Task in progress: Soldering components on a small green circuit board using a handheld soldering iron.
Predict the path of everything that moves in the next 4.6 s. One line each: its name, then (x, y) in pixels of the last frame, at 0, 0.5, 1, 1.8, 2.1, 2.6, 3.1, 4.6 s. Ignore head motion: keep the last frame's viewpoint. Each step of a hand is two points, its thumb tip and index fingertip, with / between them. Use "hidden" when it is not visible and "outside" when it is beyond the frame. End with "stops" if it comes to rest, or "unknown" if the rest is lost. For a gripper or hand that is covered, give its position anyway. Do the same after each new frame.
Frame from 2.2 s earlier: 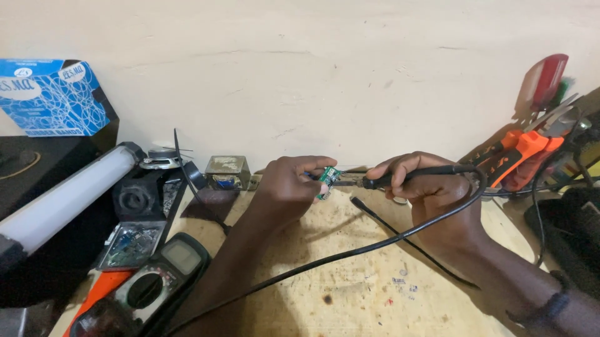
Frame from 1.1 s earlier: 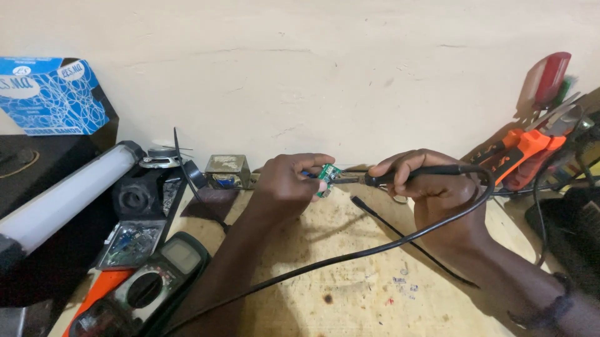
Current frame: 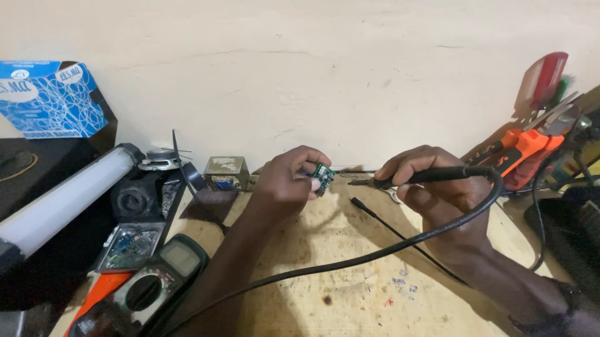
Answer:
small green circuit board: (322, 178) (323, 180) (326, 190) (338, 224) (343, 231) (349, 231) (349, 231) (338, 232)
black corded soldering iron: (414, 177) (414, 180) (428, 168) (420, 144) (396, 169) (416, 163) (409, 171) (477, 126)
left hand: (308, 183)/(329, 170) (309, 186)/(331, 169) (316, 195)/(336, 181) (344, 208)/(346, 199) (352, 203)/(359, 208) (320, 215)/(324, 225) (323, 215)/(323, 223) (328, 166)/(327, 172)
right hand: (404, 186)/(399, 186) (400, 182)/(391, 192) (407, 172)/(405, 168) (408, 157)/(401, 152) (384, 177)/(379, 163) (408, 161)/(411, 164) (399, 173)/(400, 173) (460, 133)/(454, 136)

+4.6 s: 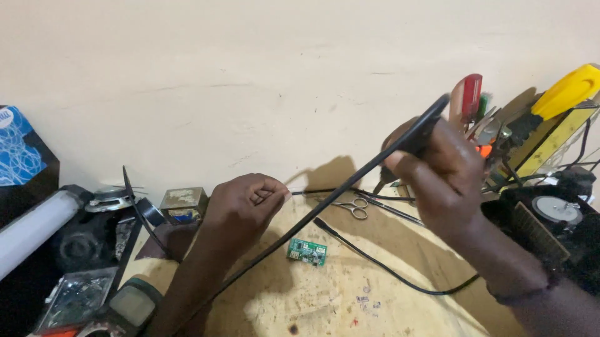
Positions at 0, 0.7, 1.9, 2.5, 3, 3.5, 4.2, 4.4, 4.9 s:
small green circuit board: (307, 252) (307, 252) (307, 252) (307, 252) (307, 252) (300, 252) (299, 233) (305, 218) (311, 202)
black corded soldering iron: (410, 147) (302, 238) (309, 207) (333, 195) (330, 219) (323, 232) (337, 216) (350, 202) (358, 197)
thin piece of solder wire: hidden hidden hidden (218, 178) (269, 222) (273, 246) (274, 224) (278, 214) (283, 210)
left hand: (285, 191)/(286, 197) (298, 199)/(294, 219) (150, 203)/(145, 187) (194, 156)/(194, 148) (281, 231)/(285, 221) (263, 239)/(273, 244) (262, 208)/(269, 225) (265, 214)/(283, 212) (265, 215)/(293, 205)
right hand: (396, 154)/(392, 157) (312, 259)/(284, 224) (325, 229)/(294, 217) (335, 219)/(319, 205) (310, 258)/(309, 241) (305, 267)/(312, 255) (305, 250)/(309, 241) (310, 239)/(317, 228) (320, 220)/(326, 209)

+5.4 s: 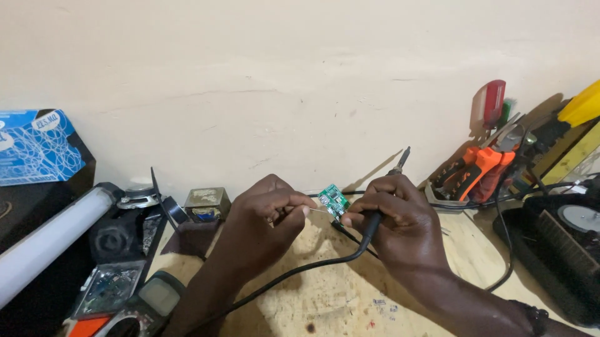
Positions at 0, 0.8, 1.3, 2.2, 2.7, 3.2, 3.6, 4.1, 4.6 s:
left hand: (302, 208)/(314, 206) (318, 213)/(324, 207) (323, 213)/(326, 209) (323, 212)/(330, 213) (322, 215)/(327, 212) (322, 215)/(326, 213) (320, 213)/(327, 213) stops

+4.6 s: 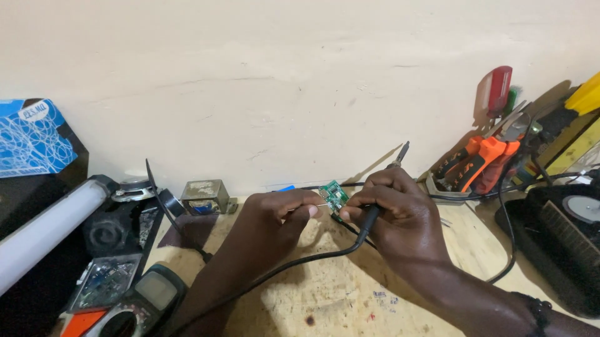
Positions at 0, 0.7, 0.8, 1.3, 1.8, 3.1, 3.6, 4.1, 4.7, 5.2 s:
small green circuit board: (334, 198) (332, 198) (332, 200) (325, 208) (320, 233) (315, 234) stops
black corded soldering iron: (381, 195) (379, 194) (378, 195) (368, 198) (359, 199) (404, 156) (376, 172) (373, 169) (358, 178) (364, 178)
thin piece of solder wire: (312, 206) (309, 206) (309, 204) (296, 196) (284, 182) (298, 203) (306, 204) (300, 207) (302, 218) (303, 219)
left hand: (316, 207)/(323, 204) (303, 209)/(316, 204) (305, 206)/(318, 199) (292, 199)/(308, 195) (301, 187)/(311, 201) (309, 219)/(318, 217) (313, 213)/(316, 216) (297, 189)/(302, 196) (299, 215)/(304, 215) (307, 214)/(306, 214)
right hand: (340, 210)/(349, 203) (339, 216)/(344, 202) (338, 215)/(345, 203) (339, 217)/(336, 216) (336, 228)/(332, 228) (399, 131)/(382, 166) (360, 186)/(366, 171) (348, 171)/(366, 167) (328, 179)/(346, 188) (326, 178)/(345, 183)

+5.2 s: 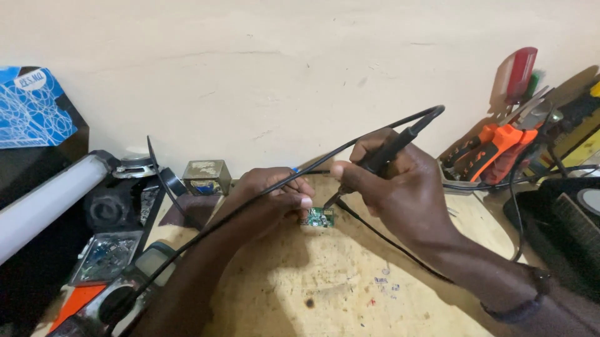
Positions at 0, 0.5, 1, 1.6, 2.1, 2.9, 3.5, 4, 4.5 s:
black corded soldering iron: (373, 165) (377, 166) (367, 176) (361, 184) (361, 183) (360, 176) (359, 176) stops
right hand: (333, 163)/(353, 169) (346, 182)/(362, 172) (342, 191)/(347, 183) (337, 199)/(338, 193) (338, 198)/(338, 192) (338, 193)/(342, 184) (337, 194)/(341, 186) (333, 188)/(337, 183) (334, 190)/(339, 183)

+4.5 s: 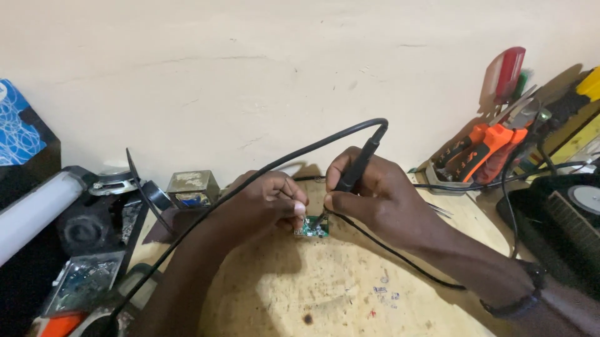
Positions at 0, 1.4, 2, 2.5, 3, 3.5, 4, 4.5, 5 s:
left hand: (305, 206)/(303, 206) (307, 211)/(306, 217) stops

